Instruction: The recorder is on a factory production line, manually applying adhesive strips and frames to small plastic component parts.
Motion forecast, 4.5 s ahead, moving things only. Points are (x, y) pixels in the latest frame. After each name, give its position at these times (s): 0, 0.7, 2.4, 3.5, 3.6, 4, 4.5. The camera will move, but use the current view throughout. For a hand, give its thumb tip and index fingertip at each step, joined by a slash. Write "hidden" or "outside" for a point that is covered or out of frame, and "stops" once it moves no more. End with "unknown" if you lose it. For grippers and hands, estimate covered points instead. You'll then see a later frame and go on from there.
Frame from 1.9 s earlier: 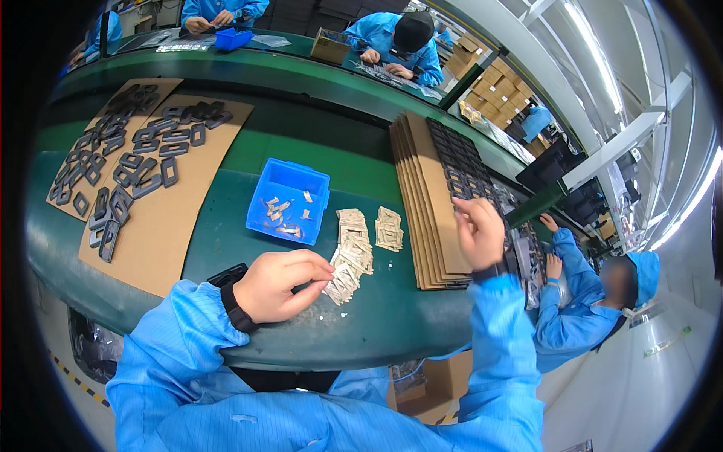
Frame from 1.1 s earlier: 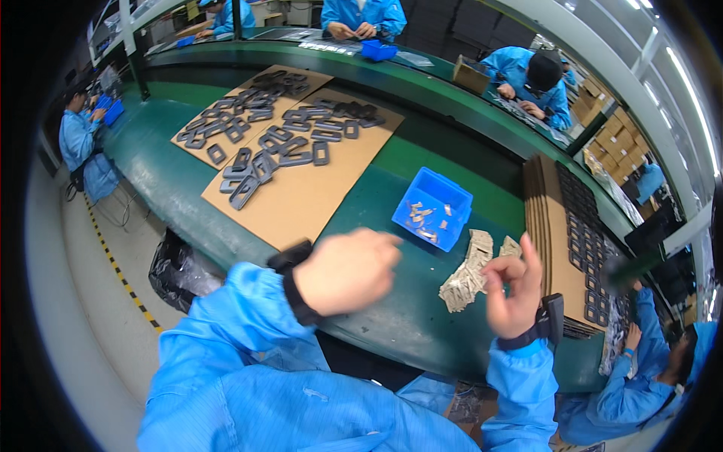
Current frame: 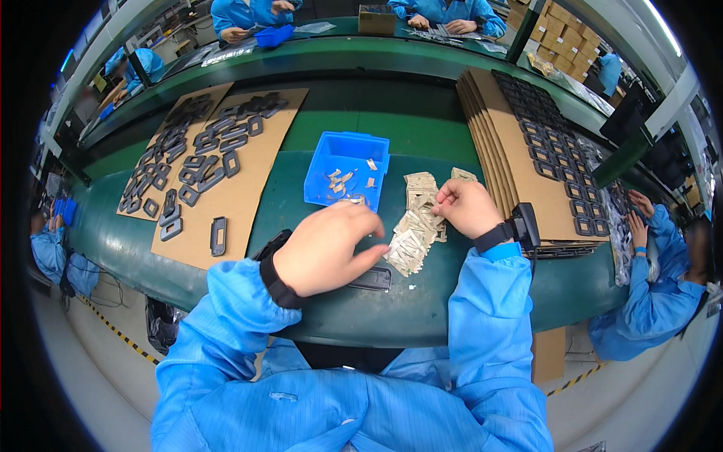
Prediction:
rectangular adhesive frame: (427, 207) (376, 224) (384, 210) (392, 211) (391, 212) (377, 192) (377, 207)
left hand: (379, 245)/(375, 232) (373, 219)/(378, 204) (336, 184)/(339, 177) (368, 229)/(374, 219) (367, 229)/(372, 220) (362, 212)/(363, 212) (370, 219)/(373, 218)
right hand: (435, 210)/(442, 207) (386, 228)/(383, 217) (397, 211)/(392, 213) (397, 206)/(397, 211) (398, 206)/(393, 210) (382, 219)/(378, 203) (390, 223)/(384, 212)

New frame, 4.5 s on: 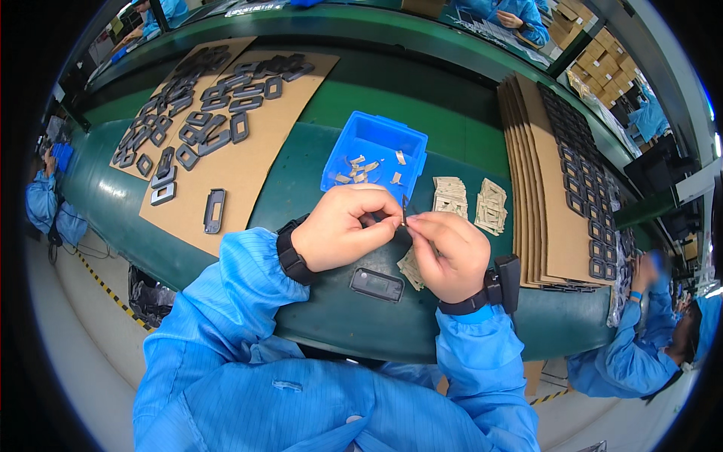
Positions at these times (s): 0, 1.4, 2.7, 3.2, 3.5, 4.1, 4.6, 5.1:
black plastic housing with window: (376, 284) (376, 284) (377, 304) (363, 302) (372, 314) stops
rectangular adhesive frame: (404, 211) (402, 217) (391, 299) (423, 275) (401, 296) (371, 315) stops
left hand: (394, 224)/(397, 223) (388, 223)/(397, 208) (353, 326)/(368, 278) (347, 319)/(356, 299) (349, 340)/(347, 311) (349, 338)/(358, 313) (346, 334)/(357, 311) (355, 336)/(360, 324)
right hand: (414, 232)/(413, 220) (409, 225)/(410, 213) (409, 313)/(409, 298) (429, 297)/(439, 282) (414, 309)/(422, 293) (392, 327)/(387, 316) stops

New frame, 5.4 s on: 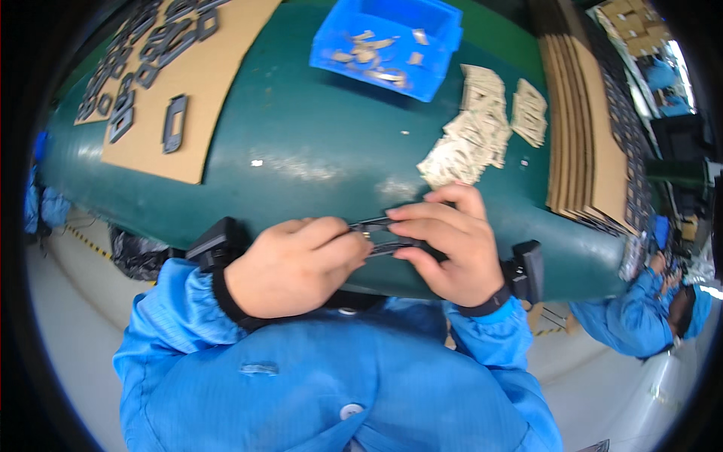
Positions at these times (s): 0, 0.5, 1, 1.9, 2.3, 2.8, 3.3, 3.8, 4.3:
black plastic housing with window: (378, 237) (389, 237) (388, 238) (400, 239) (479, 89) (447, 87) (444, 79) (470, 83) (462, 98)
left hand: (350, 264)/(362, 249) (371, 278)/(368, 251) (372, 214)/(368, 206) (373, 228)/(371, 215) (470, 72)/(461, 64) (422, 85)/(413, 62) (416, 74)/(418, 55) (421, 75)/(420, 63) (371, 47)/(384, 32)
right hand: (404, 255)/(401, 229) (426, 240)/(436, 236) (418, 219)/(426, 231) (407, 244)/(430, 213) (508, 95)/(506, 66) (439, 139)/(460, 113) (438, 133)/(455, 102) (451, 137)/(486, 86) (489, 100)/(479, 86)

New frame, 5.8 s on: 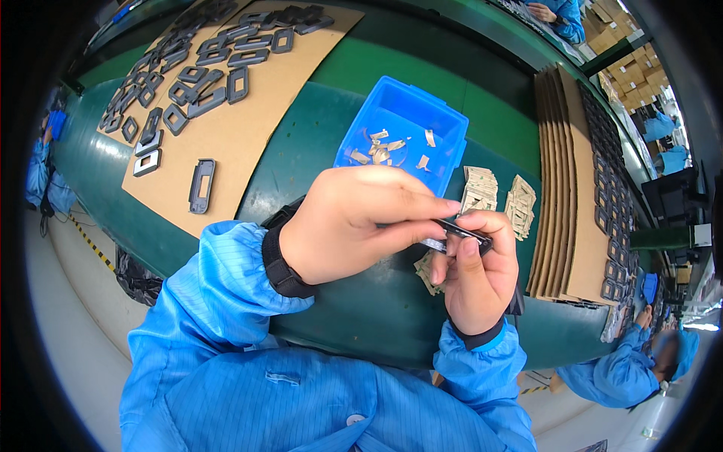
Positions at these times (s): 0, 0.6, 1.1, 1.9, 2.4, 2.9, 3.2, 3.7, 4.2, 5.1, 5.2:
black plastic housing with window: (458, 235) (459, 249) (455, 253) (442, 247) (449, 252) (453, 261) (466, 251) (435, 236) (436, 218) (428, 206) (426, 207)
tan backing paper strip: hidden hidden hidden hidden hidden hidden hidden hidden (449, 219) (425, 202) (419, 197)
left hand: (432, 237)/(451, 208) (422, 247)/(448, 228) (422, 248)/(444, 234) (429, 231)/(442, 217) (433, 252)/(451, 220) (438, 278)/(455, 237) (434, 279)/(445, 251) (432, 235)/(437, 213) (417, 220)/(428, 204) (408, 223)/(414, 215) (398, 196)/(400, 188)
right hand: (468, 237)/(460, 219) (472, 250)/(474, 235) (475, 247)/(473, 237) (507, 227)/(451, 217) (510, 249)/(455, 230) (499, 278)/(467, 252) (472, 246)/(476, 229) (443, 240)/(449, 221) (430, 255)/(452, 201) (423, 249)/(431, 207) (421, 254)/(434, 209)

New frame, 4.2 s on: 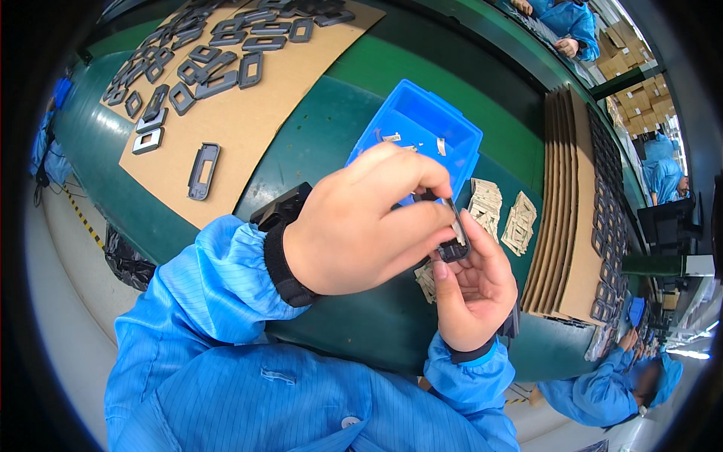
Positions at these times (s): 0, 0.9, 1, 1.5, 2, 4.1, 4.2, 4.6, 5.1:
black plastic housing with window: (445, 228) (438, 216) (435, 217) (466, 213) (454, 248) (442, 259) (443, 260) (437, 260) (431, 266)
tan backing paper strip: (458, 231) (436, 212) (432, 206) hidden hidden hidden hidden hidden hidden
left hand: (426, 229)/(441, 214) (418, 231)/(425, 224) (410, 203)/(414, 195) (384, 145)/(385, 139) (437, 249)/(458, 225) (429, 243)/(446, 230) (429, 243)/(445, 231) (432, 240)/(431, 238) (426, 243)/(416, 242)
right hand: (434, 264)/(461, 213) (428, 257)/(443, 218) (424, 262)/(444, 220) (448, 251)/(487, 203) (470, 250)/(462, 234) (502, 240)/(458, 234) (500, 241)/(456, 236) (491, 241)/(453, 237) (485, 236)/(444, 234)

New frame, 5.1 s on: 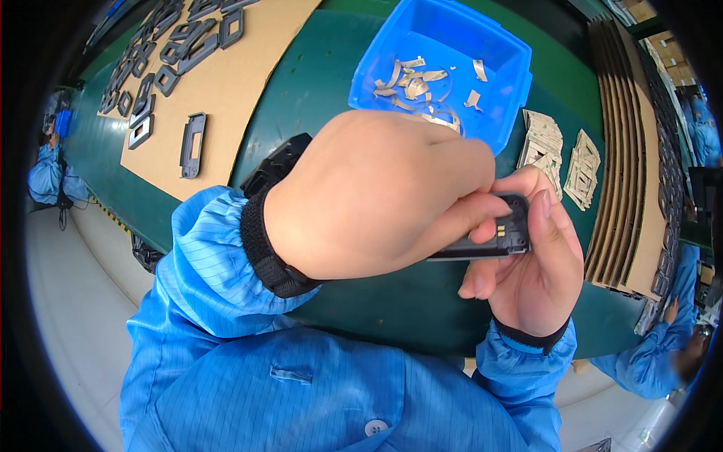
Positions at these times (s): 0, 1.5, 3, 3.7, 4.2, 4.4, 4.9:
black plastic housing with window: (480, 229) (492, 250) hidden hidden hidden hidden hidden
black plastic housing with window: (193, 145) (193, 145) (193, 151) (402, 275) stops
rectangular adhesive frame: hidden hidden hidden (550, 180) (554, 172) (570, 171) (539, 183)
left hand: (472, 196)/(458, 197) (464, 219)/(465, 215) (202, 168)/(196, 127) (495, 264)/(523, 219) (482, 226)/(489, 216) (481, 224)/(490, 215) (480, 245)/(508, 208)
right hand: (552, 187)/(496, 183) (476, 301)/(479, 290) (594, 251)/(600, 244) (545, 180)/(575, 165) (567, 183)/(572, 183) (590, 180)/(580, 179) (552, 179)/(556, 188)

